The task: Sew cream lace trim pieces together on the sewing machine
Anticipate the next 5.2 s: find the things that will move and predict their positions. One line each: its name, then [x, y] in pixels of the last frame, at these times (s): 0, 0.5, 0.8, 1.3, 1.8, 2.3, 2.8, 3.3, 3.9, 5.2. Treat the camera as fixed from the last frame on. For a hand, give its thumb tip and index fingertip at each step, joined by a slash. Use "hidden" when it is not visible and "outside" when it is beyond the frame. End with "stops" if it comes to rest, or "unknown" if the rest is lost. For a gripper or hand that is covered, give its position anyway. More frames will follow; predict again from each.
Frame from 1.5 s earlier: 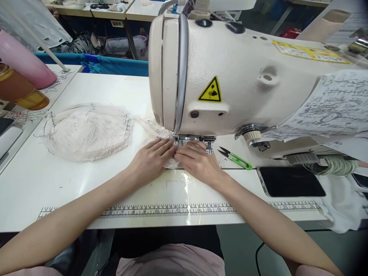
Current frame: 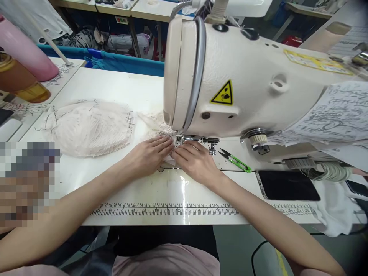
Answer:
left hand: [164, 155]/[175, 146] [169, 159]/[176, 145] [170, 159]/[176, 146] [171, 158]/[177, 145] [172, 157]/[178, 145] [166, 157]/[176, 149] [163, 154]/[171, 152] [167, 160]/[159, 166] [169, 164]/[177, 148] [171, 161]/[178, 145]
right hand: [182, 154]/[175, 156] [184, 154]/[176, 158] [185, 154]/[177, 155] [187, 152]/[179, 152] [187, 150]/[180, 149] [187, 150]/[178, 150] [181, 154]/[175, 157] [173, 165]/[172, 168] [173, 165]/[170, 167] [184, 158]/[178, 164]

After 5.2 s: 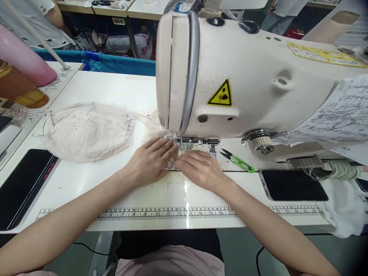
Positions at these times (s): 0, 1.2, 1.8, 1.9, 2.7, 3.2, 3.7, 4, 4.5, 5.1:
left hand: [171, 164]/[178, 147] [171, 160]/[175, 154] [169, 156]/[174, 149] [169, 156]/[174, 148] [170, 158]/[177, 147] [171, 156]/[178, 145] [170, 157]/[178, 145] [171, 157]/[178, 145] [171, 155]/[176, 142] [170, 154]/[174, 141]
right hand: [185, 160]/[178, 166] [183, 158]/[178, 161] [185, 155]/[177, 156] [185, 155]/[176, 156] [188, 149]/[181, 147] [186, 146]/[182, 147] [181, 155]/[179, 149] stops

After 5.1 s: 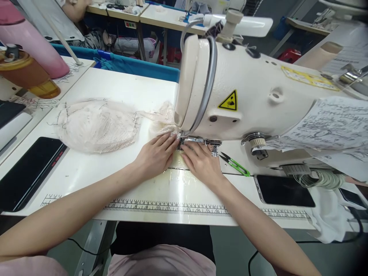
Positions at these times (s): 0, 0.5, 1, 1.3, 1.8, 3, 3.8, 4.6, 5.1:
green thread snips: [236, 165] [236, 165] [236, 165] [236, 165] [236, 165] [240, 162] [235, 161] outside outside
white device with black screen and cable: [351, 197] [351, 197] [351, 197] [351, 197] [351, 197] [351, 197] outside hidden hidden
left hand: [174, 152]/[178, 139] [175, 154]/[170, 156] [172, 157]/[161, 162] [177, 170]/[167, 172] [229, 200]/[230, 200] [253, 165]/[244, 161] [250, 164]/[241, 157] outside outside
right hand: [184, 152]/[183, 145] [183, 156]/[186, 160] [222, 239]/[207, 225] [298, 249]/[283, 228] [290, 204]/[275, 177] outside [362, 194]/[362, 165] unknown

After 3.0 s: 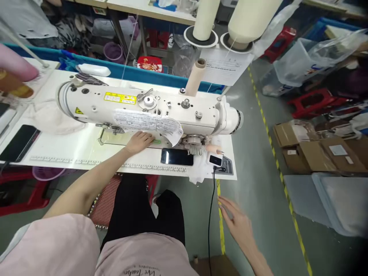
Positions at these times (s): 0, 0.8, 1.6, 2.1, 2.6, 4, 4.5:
green thread snips: [155, 140] [153, 140] [207, 232] [268, 183] [261, 113] [169, 31] [167, 32]
white device with black screen and cable: [216, 160] [224, 157] hidden hidden hidden [213, 14] [213, 15]
left hand: [154, 141]/[154, 139] [155, 141]/[153, 137] [213, 228]/[213, 237] [276, 182]/[270, 183] [271, 109]/[265, 113] [171, 23]/[169, 30] [169, 25]/[168, 31]
right hand: [223, 207]/[217, 199] [214, 157]/[227, 141] unknown

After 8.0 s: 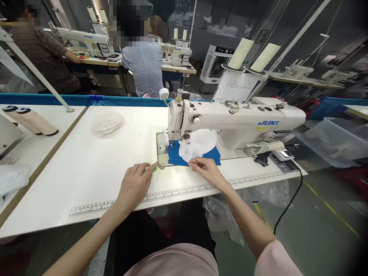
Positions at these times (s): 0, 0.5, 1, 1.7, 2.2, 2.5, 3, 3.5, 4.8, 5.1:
green thread snips: [154, 169] [154, 169] [154, 170] [145, 173] [138, 176] stops
white fabric piece: [197, 145] [197, 145] [197, 145] [197, 145] [197, 145] [197, 145] [197, 145] [197, 145] [201, 138] [204, 139]
left hand: [151, 173]/[155, 164] [150, 175]/[154, 167] [153, 175]/[156, 167] [167, 174]/[170, 162] [177, 170]/[176, 160] [177, 169]/[176, 159] [176, 168]/[176, 158] [175, 165]/[176, 155] [177, 170]/[179, 163] [177, 170]/[181, 165]
right hand: [190, 163]/[189, 166] [180, 159]/[174, 155] [181, 160]/[177, 152] [182, 158]/[179, 149] [183, 157]/[179, 149] [184, 156]/[179, 148] [184, 154]/[180, 147] [184, 153]/[181, 145] [190, 148]/[184, 148] [197, 143]/[193, 143]

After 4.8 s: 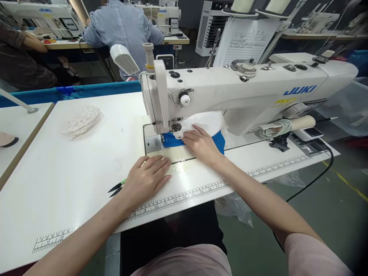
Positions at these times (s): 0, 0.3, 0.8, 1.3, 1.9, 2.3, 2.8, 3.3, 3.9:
white fabric piece: [198, 125] [201, 127] [282, 142] [280, 157] [273, 153] [274, 156] [291, 158] [288, 159] [292, 172]
left hand: [169, 173]/[172, 163] [169, 173]/[173, 165] [184, 174]/[188, 165] [210, 138]/[209, 136] [190, 119]/[191, 112] [188, 114]/[187, 113] [190, 108]/[183, 105] unknown
right hand: [185, 140]/[179, 140] [194, 134]/[188, 133] [292, 129]/[297, 116] [292, 149]/[296, 131] [277, 147]/[277, 134] [286, 150]/[277, 141] [302, 152]/[299, 142] [298, 152]/[296, 143] [296, 147]/[274, 154]

